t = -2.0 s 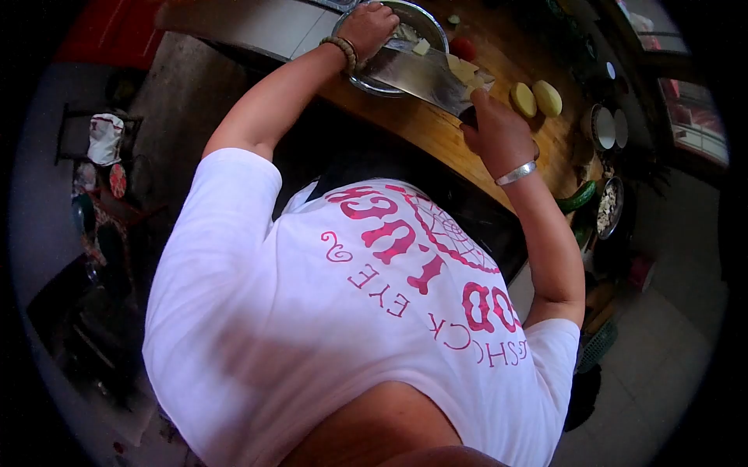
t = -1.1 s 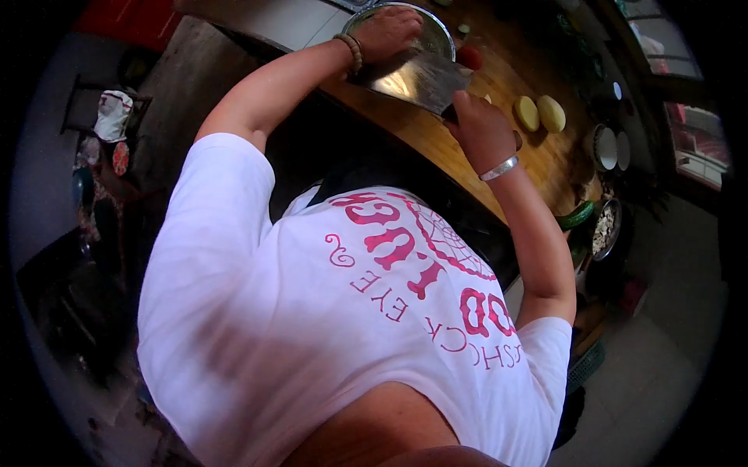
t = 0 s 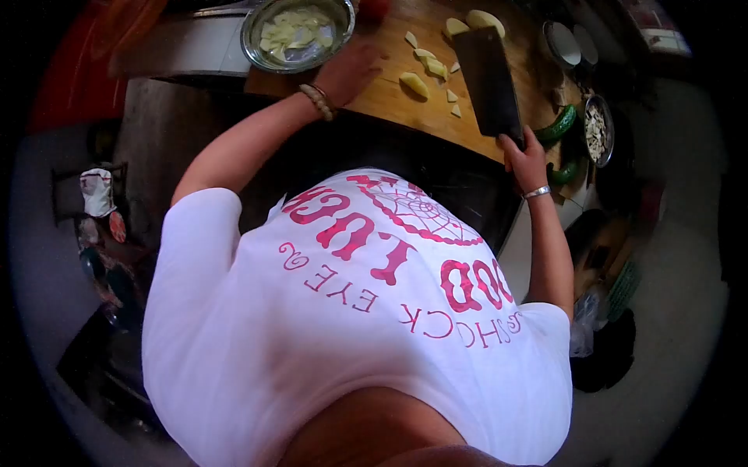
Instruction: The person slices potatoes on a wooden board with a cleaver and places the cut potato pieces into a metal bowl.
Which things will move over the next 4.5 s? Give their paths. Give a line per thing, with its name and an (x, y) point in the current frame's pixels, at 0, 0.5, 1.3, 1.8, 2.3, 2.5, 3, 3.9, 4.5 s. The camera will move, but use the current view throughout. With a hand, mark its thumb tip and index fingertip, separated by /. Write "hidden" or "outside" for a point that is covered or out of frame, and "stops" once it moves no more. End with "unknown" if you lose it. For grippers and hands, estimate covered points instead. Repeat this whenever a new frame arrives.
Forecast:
steel cleaver: (490, 85) (492, 121) (461, 92) (454, 88) (449, 81) (451, 81) (459, 82) (475, 102) (462, 96)
small peeled potato wedge: (414, 84) (437, 90) (430, 91) (427, 91) (434, 89) (436, 88) (444, 92) (448, 89) (438, 85)
left hand: (379, 71)/(387, 58) (427, 88)/(431, 76) (420, 85)/(421, 76) (420, 86)/(420, 76) (422, 89)/(423, 83) (421, 90)/(424, 83) (436, 93)/(436, 86) (431, 89)/(438, 84) (428, 91)/(432, 84)
right hand: (502, 146)/(507, 141) (507, 164)/(510, 154) (490, 134)/(495, 124) (485, 129)/(488, 118) (474, 119)/(474, 115) (475, 120)/(476, 115) (476, 122)/(481, 115) (493, 142)/(500, 135) (482, 135)/(487, 124)

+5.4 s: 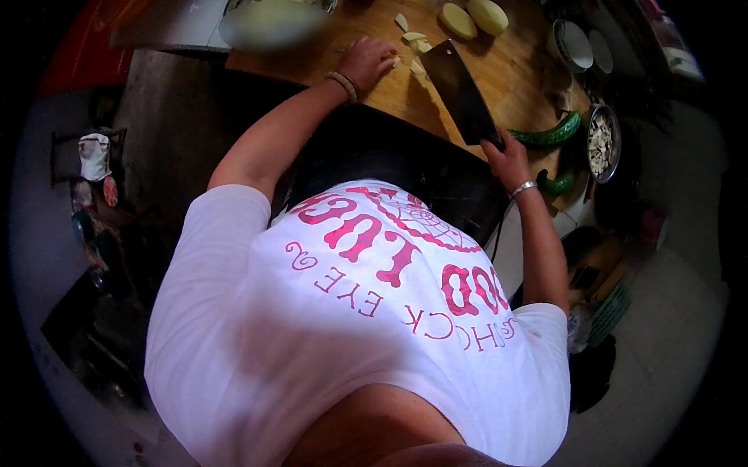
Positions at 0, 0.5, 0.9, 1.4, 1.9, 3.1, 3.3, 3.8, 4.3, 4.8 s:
steel cleaver: (460, 93) (427, 77) (419, 73) (418, 71) (487, 156) (442, 62) (400, 35) (399, 49) (497, 137) (480, 109)
bunch of potato slices: (417, 47) (417, 47) (417, 47) (417, 47) (417, 47) (420, 21) outside (310, 9) hidden hidden
left hand: (391, 58)/(390, 50) (380, 58)/(382, 54) (376, 62)/(382, 57) (379, 61)/(382, 55) (407, 48)/(418, 16) (425, 39)/(416, 7) (383, 4)/outside outside (408, 68)/(416, 42) (446, 56)/(460, 49)
right hand: (482, 142)/(488, 133) (451, 126)/(460, 118) (444, 124)/(454, 117) (440, 118)/(450, 108) (493, 215)/(504, 194) (447, 108)/(445, 83) (416, 73)/(407, 51) (437, 116)/(436, 87) (495, 194)/(506, 176) (480, 163)/(490, 142)

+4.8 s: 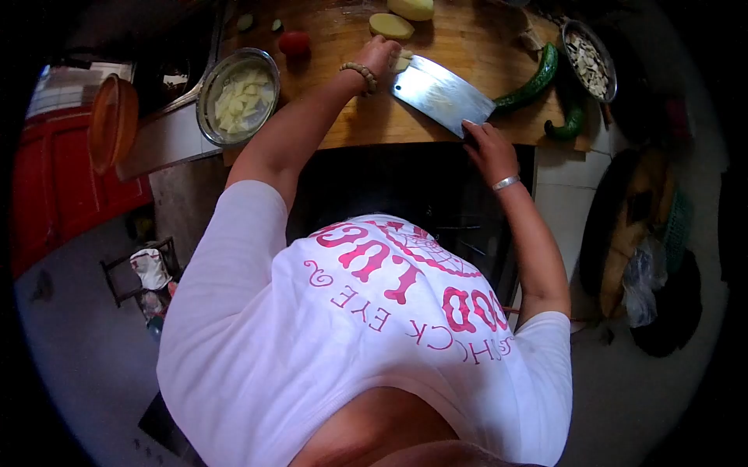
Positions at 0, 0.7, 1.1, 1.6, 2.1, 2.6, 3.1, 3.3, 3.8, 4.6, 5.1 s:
steel cleaver: (443, 96) (429, 92) (365, 84) (304, 99) (496, 117) (437, 83) (421, 71) (413, 62) (445, 89) (429, 68) (483, 91)
peeled potato half: (392, 26) (392, 26) (392, 26) (392, 26) (397, 25) (395, 54) (388, 51) (387, 52) (400, 49) (397, 49) (416, 54)
small bunch of potato slices: (401, 61) (388, 69) (294, 83) (216, 100) hidden hidden hidden hidden hidden hidden hidden
left hand: (389, 61)/(397, 47) (387, 77)/(389, 58) (318, 87)/(316, 60) (232, 85)/(221, 74) (389, 35)/(386, 7) (395, 66)/(382, 42) (391, 58)/(376, 45) (392, 55)/(378, 46) (400, 57)/(387, 37) (399, 61)/(387, 38) (424, 61)/(412, 37)
right hand: (471, 147)/(468, 123) (457, 138)/(450, 115) (421, 123)/(402, 103) (374, 119)/(357, 99) (507, 174)/(512, 163) (450, 132)/(451, 125) (436, 116)/(440, 110) (421, 105)/(428, 100) (456, 138)/(458, 134) (436, 112)/(440, 108) (493, 138)/(493, 136)

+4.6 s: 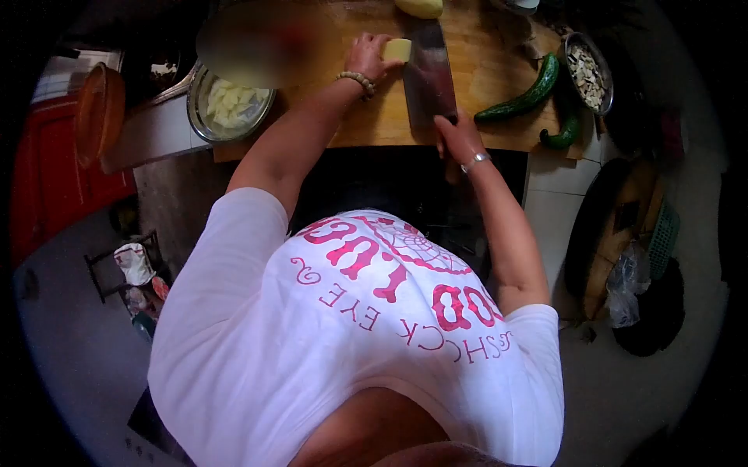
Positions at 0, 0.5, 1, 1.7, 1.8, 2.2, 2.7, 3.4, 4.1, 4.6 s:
steel cleaver: (430, 72) (483, 100) (449, 82) (408, 66) (402, 67) (394, 66) (391, 57) (386, 64) stops
peeled potato half: (396, 50) (415, 56) (384, 74) (387, 79) (387, 78) (388, 81) stops
left hand: (398, 62)/(387, 38) (423, 64)/(412, 39) (381, 80)/(378, 47) (382, 87)/(382, 66) (384, 86)/(385, 67) (382, 85)/(385, 67) (380, 88)/(382, 71) stops
right hand: (435, 118)/(438, 113) (490, 147)/(490, 144) (472, 129)/(477, 118) (452, 104)/(454, 90) (450, 103)/(451, 90) (439, 100)/(437, 86) (432, 91)/(430, 74) (431, 95)/(429, 81) (435, 98)/(435, 80) (431, 96)/(429, 75)

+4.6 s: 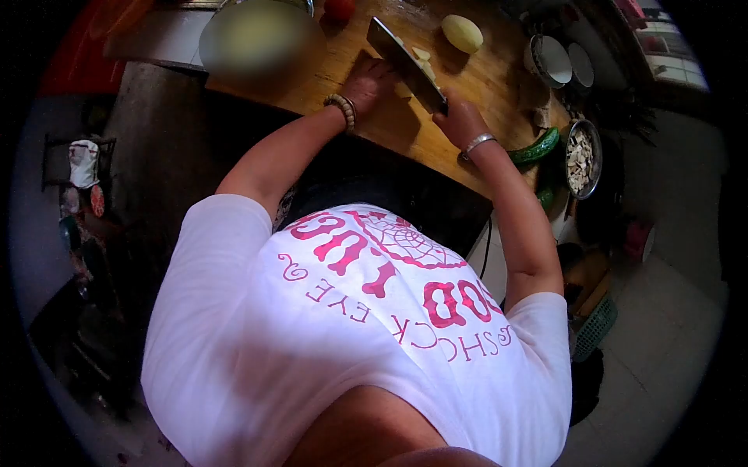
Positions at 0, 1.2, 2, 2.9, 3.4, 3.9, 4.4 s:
steel cleaver: (408, 67) (407, 65) (408, 69) (414, 67) (420, 71) (428, 79) (426, 80)
row of potato slices: hidden hidden hidden (437, 60) (440, 70) (451, 79) (449, 80)
left hand: (391, 91)/(397, 77) (387, 89)/(395, 79) (389, 87)/(393, 81) (387, 83)/(391, 78) (367, 65)/(376, 54) (380, 57)/(390, 52) (379, 57)/(388, 53)
right hand: (434, 113)/(441, 95) (434, 111)/(443, 97) (425, 111)/(434, 98) (437, 108)/(443, 99) (441, 116)/(449, 104) (446, 127)/(453, 117) (441, 129)/(449, 121)

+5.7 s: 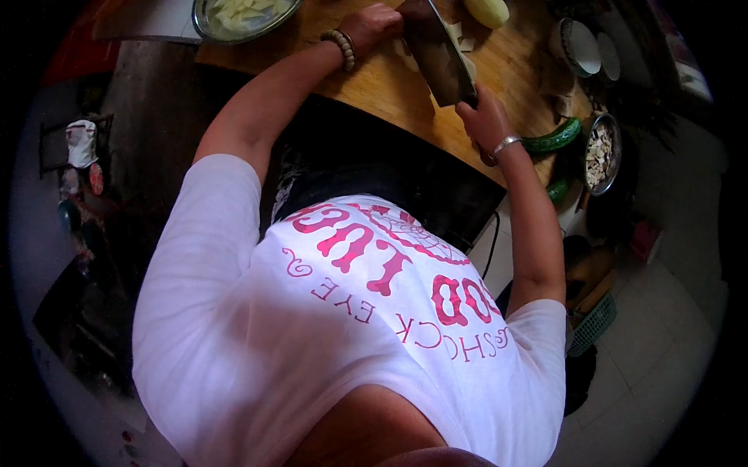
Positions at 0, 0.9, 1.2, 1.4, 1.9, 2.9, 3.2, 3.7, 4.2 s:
steel cleaver: (437, 53) (412, 7) outside outside outside outside (262, 6) (332, 9) (460, 88)
row of potato slices: (463, 56) outside outside outside outside outside outside hidden hidden
left hand: (396, 27)/(396, 23) (410, 9)/outside outside (190, 5)/(182, 1) (267, 3)/outside outside outside outside (393, 56)/(404, 44)
right hand: (455, 104)/(462, 91) (430, 64)/(442, 42) (307, 27)/outside (289, 19)/outside (277, 16)/outside (298, 37)/(296, 5) (295, 30)/(293, 4) (390, 80)/(406, 56) (472, 149)/(483, 140)

